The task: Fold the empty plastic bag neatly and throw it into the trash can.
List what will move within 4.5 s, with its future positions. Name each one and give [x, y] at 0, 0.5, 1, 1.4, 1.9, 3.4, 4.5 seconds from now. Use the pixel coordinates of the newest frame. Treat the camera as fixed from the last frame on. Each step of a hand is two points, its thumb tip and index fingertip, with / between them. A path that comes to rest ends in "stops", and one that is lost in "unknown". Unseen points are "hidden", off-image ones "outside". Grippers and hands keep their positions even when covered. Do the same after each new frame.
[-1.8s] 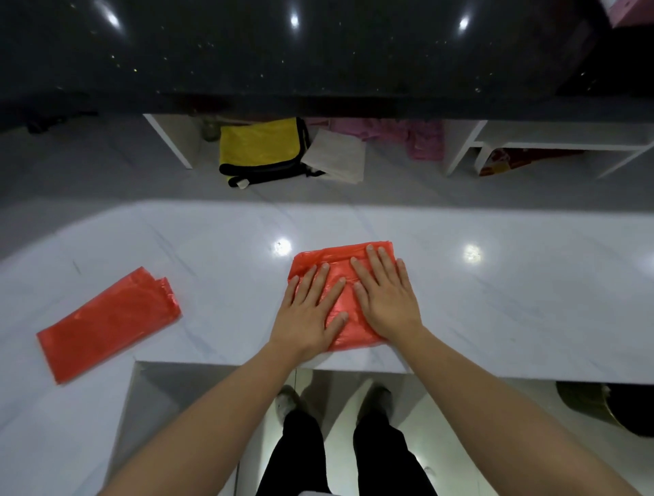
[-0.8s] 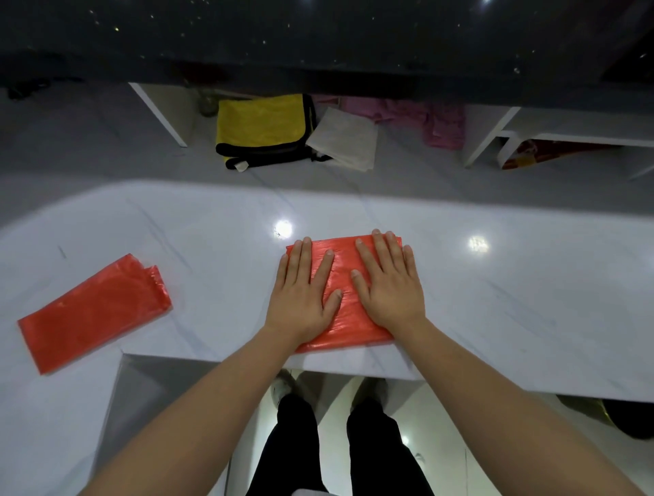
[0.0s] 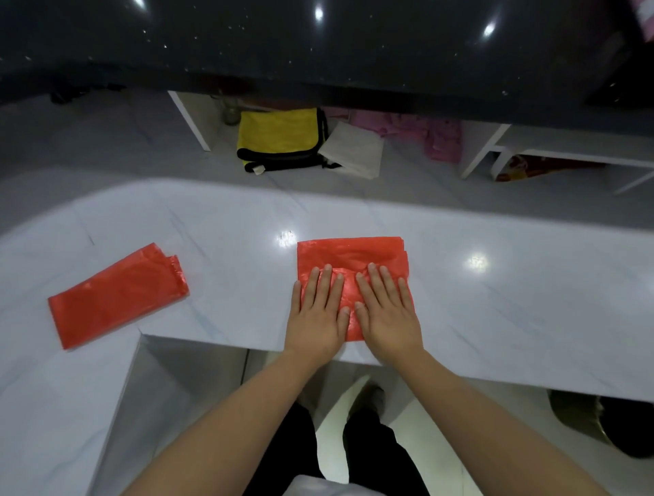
red plastic bag: [352, 287] [352, 312] [351, 345] [346, 329] [348, 313] stops
left hand: [344, 306]/[334, 274] [328, 376]/[328, 309] [299, 383]/[319, 353] [290, 350]/[304, 331] [298, 303]/[287, 290] [329, 305]/[323, 276] [317, 289]/[300, 263]
right hand: [361, 302]/[366, 273] [369, 354]/[373, 309] [396, 401]/[386, 344] [400, 361]/[388, 335] [397, 321]/[402, 322] [374, 305]/[381, 279] [368, 287]/[383, 265]

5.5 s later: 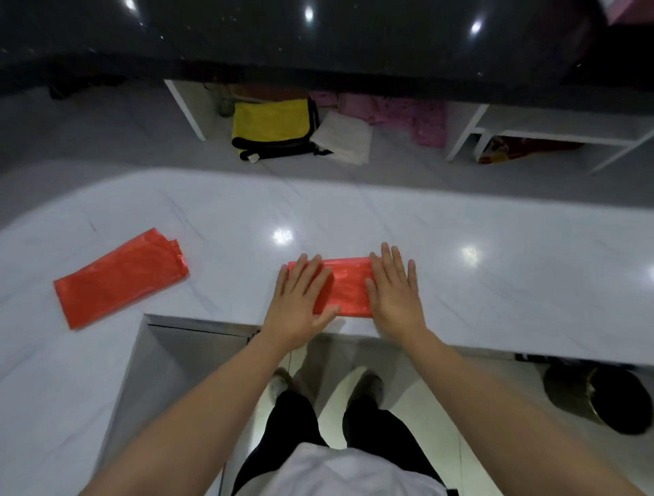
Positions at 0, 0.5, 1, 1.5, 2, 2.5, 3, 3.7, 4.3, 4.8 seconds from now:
red plastic bag: [346, 287] [296, 307] [109, 274] [98, 276] [117, 279] [126, 278] [166, 282] [266, 305] [558, 420] outside
red plastic bag: [121, 277] [121, 277] [121, 277] [121, 277] [121, 277] [140, 281] [161, 285] [264, 305] [559, 426] outside
left hand: [336, 305]/[325, 266] [264, 350]/[278, 309] [65, 319]/[80, 274] [84, 271]/[79, 248] [109, 276]/[91, 256] [104, 274]/[97, 257] [155, 284]/[148, 280] [262, 295]/[248, 282] [545, 413]/[529, 403] outside
right hand: [369, 277]/[375, 253] [326, 341]/[309, 305] [161, 279]/[121, 258] [86, 268]/[95, 243] [109, 268]/[114, 245] [130, 268]/[136, 243] [188, 271]/[202, 244] [285, 299]/[284, 291] [588, 415]/[582, 409] outside

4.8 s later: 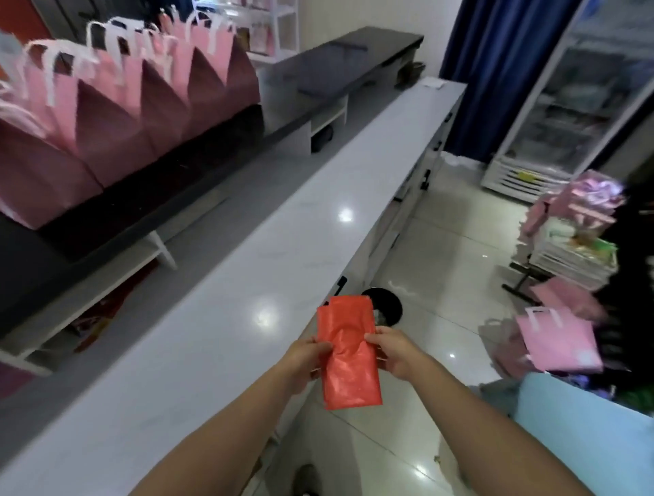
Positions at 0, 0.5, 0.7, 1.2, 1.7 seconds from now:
red plastic bag: [349, 352] [405, 291] [422, 268] [418, 249] [406, 272]
red plastic bag: [345, 353] [400, 296] [416, 274] [413, 257] [402, 280]
left hand: [333, 349]/[334, 345] [391, 284]/[394, 284] [407, 262]/[411, 260] [408, 244]/[408, 245] [397, 268]/[399, 266]
right hand: [365, 339]/[361, 334] [423, 287]/[419, 284] [437, 265]/[433, 263] [431, 244]/[426, 241] [415, 271]/[412, 268]

